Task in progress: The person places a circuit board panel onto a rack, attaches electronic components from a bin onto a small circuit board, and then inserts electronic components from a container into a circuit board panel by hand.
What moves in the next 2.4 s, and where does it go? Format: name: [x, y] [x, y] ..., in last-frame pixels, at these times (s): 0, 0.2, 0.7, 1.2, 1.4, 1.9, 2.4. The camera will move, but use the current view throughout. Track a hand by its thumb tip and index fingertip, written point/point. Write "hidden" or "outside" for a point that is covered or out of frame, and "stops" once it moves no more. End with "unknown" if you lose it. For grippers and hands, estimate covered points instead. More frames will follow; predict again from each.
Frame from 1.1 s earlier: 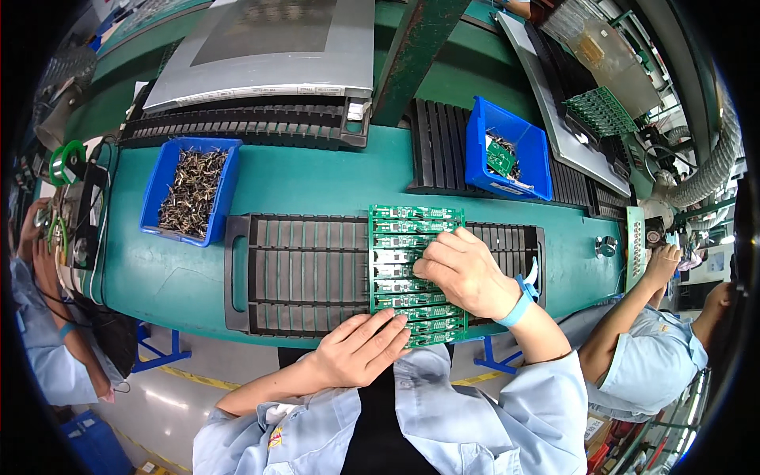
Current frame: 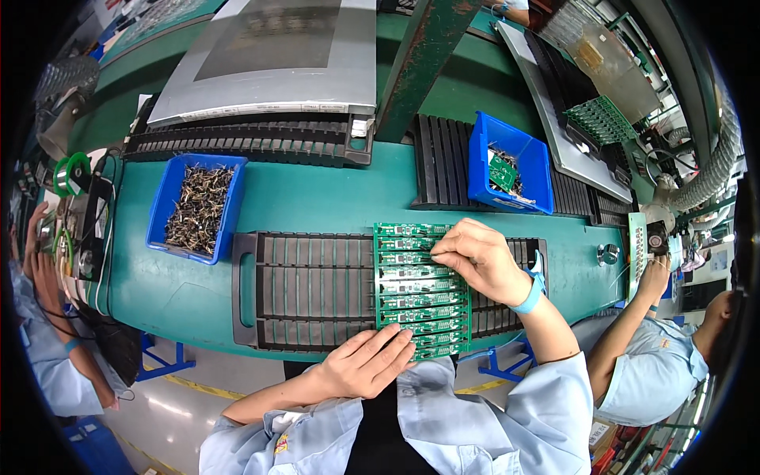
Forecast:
right hand: [435, 264]/[435, 261] [433, 258]/[430, 254] [431, 247]/[430, 243] [432, 236]/[429, 231] [428, 232]/[428, 227] [425, 244]/[426, 238] [420, 242]/[418, 240]

